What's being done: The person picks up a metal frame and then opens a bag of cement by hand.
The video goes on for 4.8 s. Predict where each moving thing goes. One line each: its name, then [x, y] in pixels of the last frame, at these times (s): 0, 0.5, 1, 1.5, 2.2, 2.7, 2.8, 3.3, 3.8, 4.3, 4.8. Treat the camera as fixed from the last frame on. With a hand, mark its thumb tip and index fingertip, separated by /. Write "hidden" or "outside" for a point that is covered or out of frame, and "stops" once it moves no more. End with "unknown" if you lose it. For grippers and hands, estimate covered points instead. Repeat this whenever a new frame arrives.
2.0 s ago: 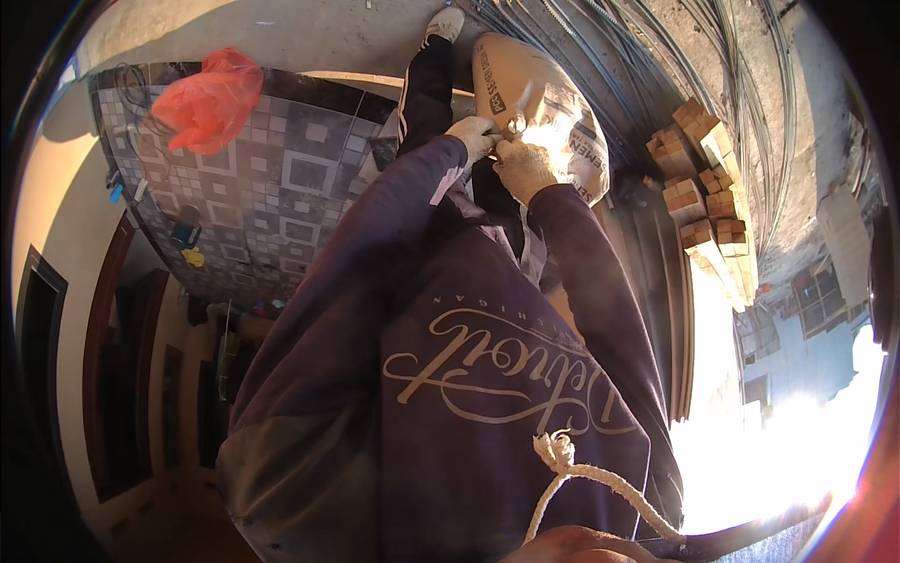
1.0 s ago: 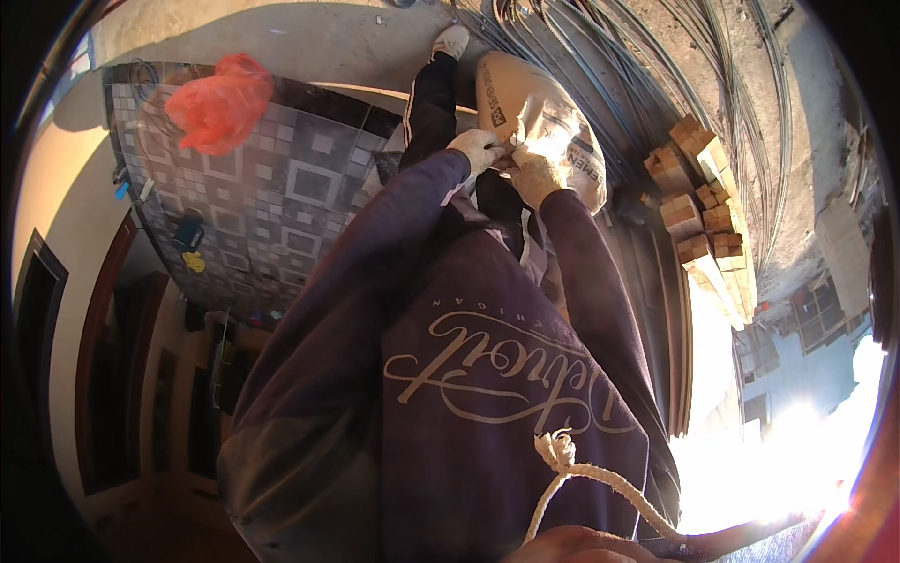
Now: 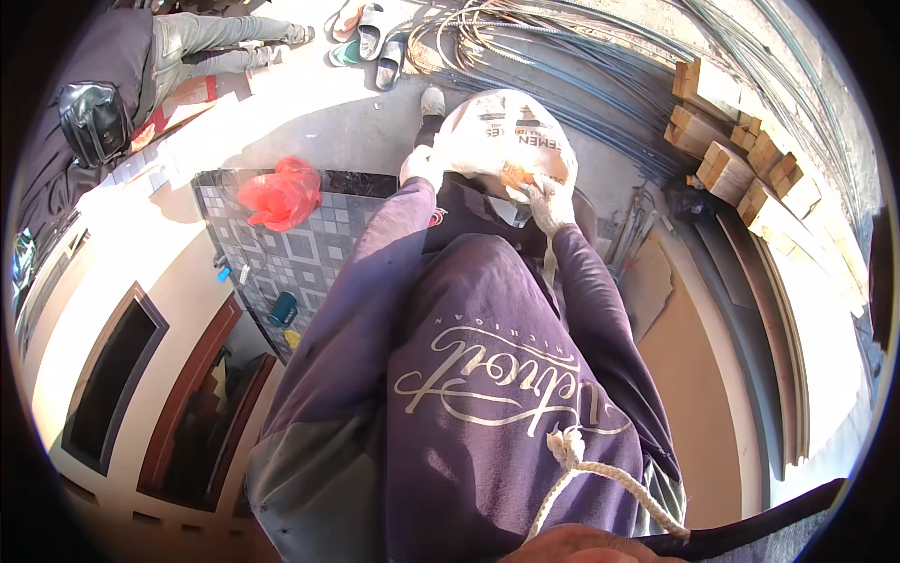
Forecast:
yellow printed paper strip: [517, 177] [619, 203] [798, 206] [745, 29] [745, 29] hidden hidden hidden hidden hidden hidden
left hand: [439, 154]/[433, 159] [459, 230]/[444, 224] [459, 238]/[452, 237] [679, 364]/[686, 326] [518, 270]/[507, 274] [548, 261]/[537, 262] [554, 252]/[543, 253] [556, 212]/[548, 205] [566, 201]/[550, 189] [556, 195]/[548, 189] [528, 178]/[524, 181]
right hand: [523, 190]/[524, 182] [646, 201]/[641, 202] [842, 209]/[834, 193] [591, 157]/[600, 147] [644, 156]/[647, 160] [573, 202]/[574, 199] [563, 201]/[564, 201] [571, 201]/[571, 202] [581, 192]/[576, 192] [573, 199]/[568, 202] [558, 193]/[553, 196]

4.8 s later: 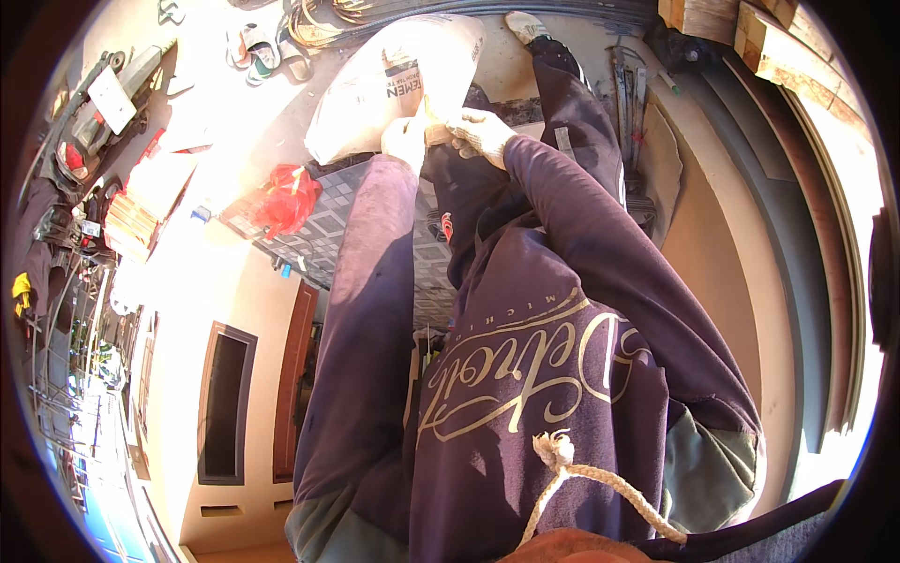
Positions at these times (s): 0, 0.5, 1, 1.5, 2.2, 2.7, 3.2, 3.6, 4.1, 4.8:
left hand: [419, 118]/[422, 120] [428, 123]/[418, 121] [446, 143]/[441, 137] [444, 132]/[436, 128] [453, 124]/[432, 117] [426, 129]/[426, 124] [433, 121]/[431, 118] [444, 114]/[433, 120] [438, 115]/[429, 123] [443, 118]/[417, 133]
right hand: [447, 122]/[445, 127] [453, 130]/[449, 131] [457, 135]/[455, 138] [449, 129]/[448, 134] [451, 150]/[446, 146] [448, 146]/[442, 138] [444, 126]/[442, 129] [445, 129]/[445, 125] [442, 127]/[441, 128] [461, 117]/[469, 122]

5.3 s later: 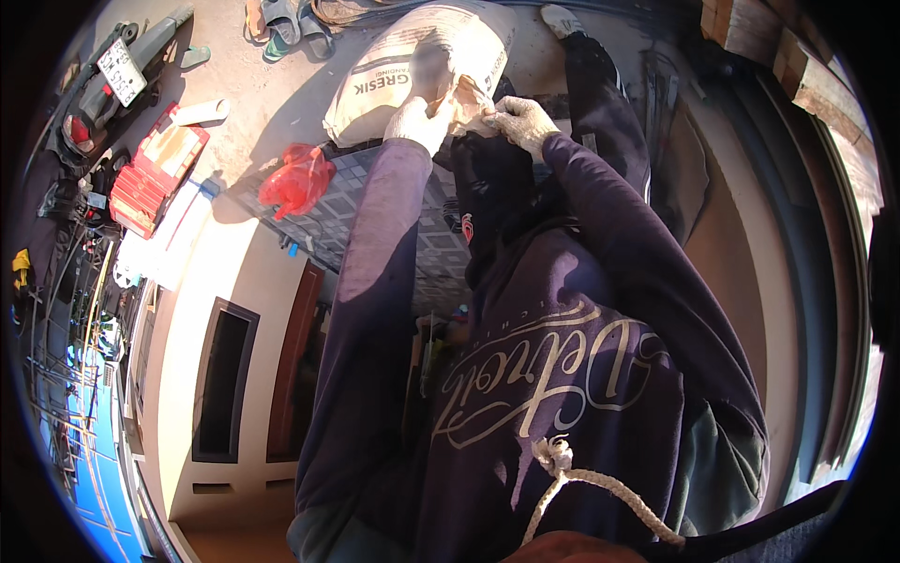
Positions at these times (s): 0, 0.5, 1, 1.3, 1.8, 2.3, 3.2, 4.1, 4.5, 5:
paper cement bag: [419, 70] [414, 71] [410, 75] [408, 81] [402, 90] [413, 92] [414, 98] [407, 100] [392, 119] [386, 126]
left hand: [452, 103]/[425, 113] [447, 110]/[430, 107] [422, 110]/[412, 104] [426, 107]/[402, 104] [470, 131]/[470, 137] [467, 89]/[485, 90] [444, 94]/[445, 96] [444, 111]/[445, 113] [379, 112]/[378, 118] [363, 125]/[362, 128]
right hand: [487, 118]/[490, 121] [483, 116]/[493, 121] [491, 114]/[496, 117] [498, 115]/[506, 117] [444, 121]/[447, 115] [425, 81]/[427, 86] [389, 55]/[382, 50] [348, 55]/[347, 55] [349, 86]/[357, 95] [352, 105]/[331, 78]

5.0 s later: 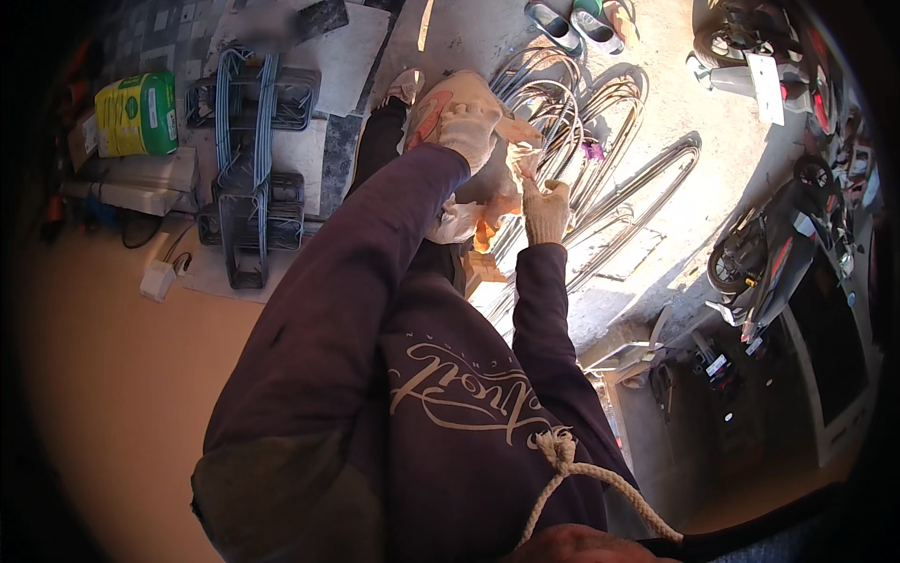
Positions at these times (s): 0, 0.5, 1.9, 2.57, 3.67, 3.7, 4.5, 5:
paper cement bag: [475, 148] [466, 133] [475, 170] [497, 174] [477, 170] [477, 168] [476, 156] [481, 154]
left hand: [495, 134]/[491, 115] [498, 130]/[501, 123] [520, 144]/[521, 138] [527, 132]/[525, 125] [450, 206]/[448, 190] [452, 206]/[450, 190] [438, 173]/[437, 168] [455, 196]/[450, 191]
right hand: [524, 180]/[550, 183] [517, 146]/[521, 140] [510, 170]/[526, 163] [567, 253]/[571, 245] [481, 239]/[492, 224] [470, 228]/[482, 213] [468, 259]/[475, 257] [444, 209]/[453, 201]

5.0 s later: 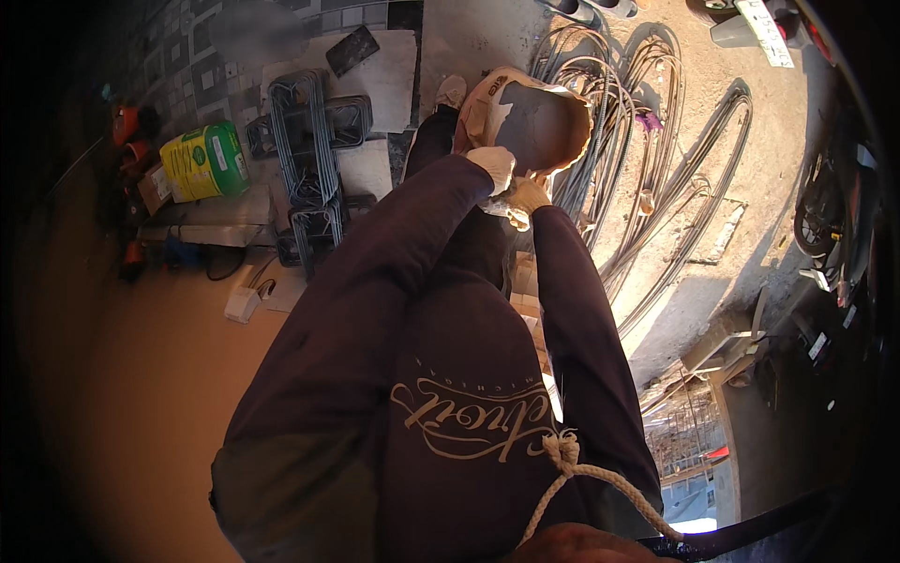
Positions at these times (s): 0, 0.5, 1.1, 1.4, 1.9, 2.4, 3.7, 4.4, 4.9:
brown paper scrap: hidden hidden hidden hidden [494, 236] [490, 265] [326, 268] [465, 258] [328, 234]
left hand: [507, 173]/[503, 171] [499, 164]/[499, 164] [513, 202]/[506, 229] [505, 231]/[501, 246] [494, 229]/[490, 242] [479, 253]/[464, 260] [311, 267]/[309, 269] [472, 221]/[474, 217] [309, 208]/[311, 202]
right hand: [503, 193]/[512, 185] [514, 217]/[515, 210] [513, 253]/[517, 235] [526, 239]/[532, 247] [510, 238]/[510, 245] [535, 248]/[536, 253] [477, 178]/[469, 181] [478, 245]/[482, 245] [582, 201]/[589, 210]

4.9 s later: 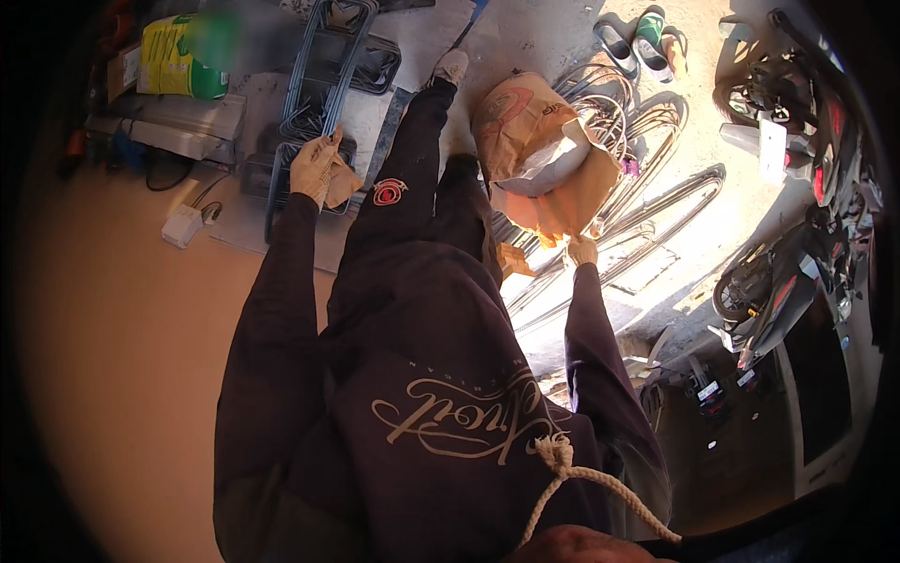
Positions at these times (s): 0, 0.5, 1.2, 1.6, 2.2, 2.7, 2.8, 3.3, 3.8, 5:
brown paper scrap: [340, 180] [341, 190] [349, 198] [349, 237] [382, 146] [381, 142] [380, 141] [378, 140] [378, 143] [382, 155]
left hand: [331, 146]/[332, 138] [334, 160]/[327, 147] [336, 171]/[329, 163] [336, 210]/[331, 204] [376, 151]/[372, 150] [377, 145]/[372, 146] [377, 145]/[373, 146] [375, 143]/[373, 146] [377, 147]/[374, 147] [382, 158]/[380, 158]
right hand: [569, 228]/[570, 235] [563, 268]/[577, 273] [610, 219]/[590, 210] [508, 275]/[514, 264] [446, 260]/[471, 250] [451, 240]/[472, 218] [445, 239]/[463, 218] [451, 240]/[468, 220] [455, 240]/[472, 218] [460, 248]/[476, 222]

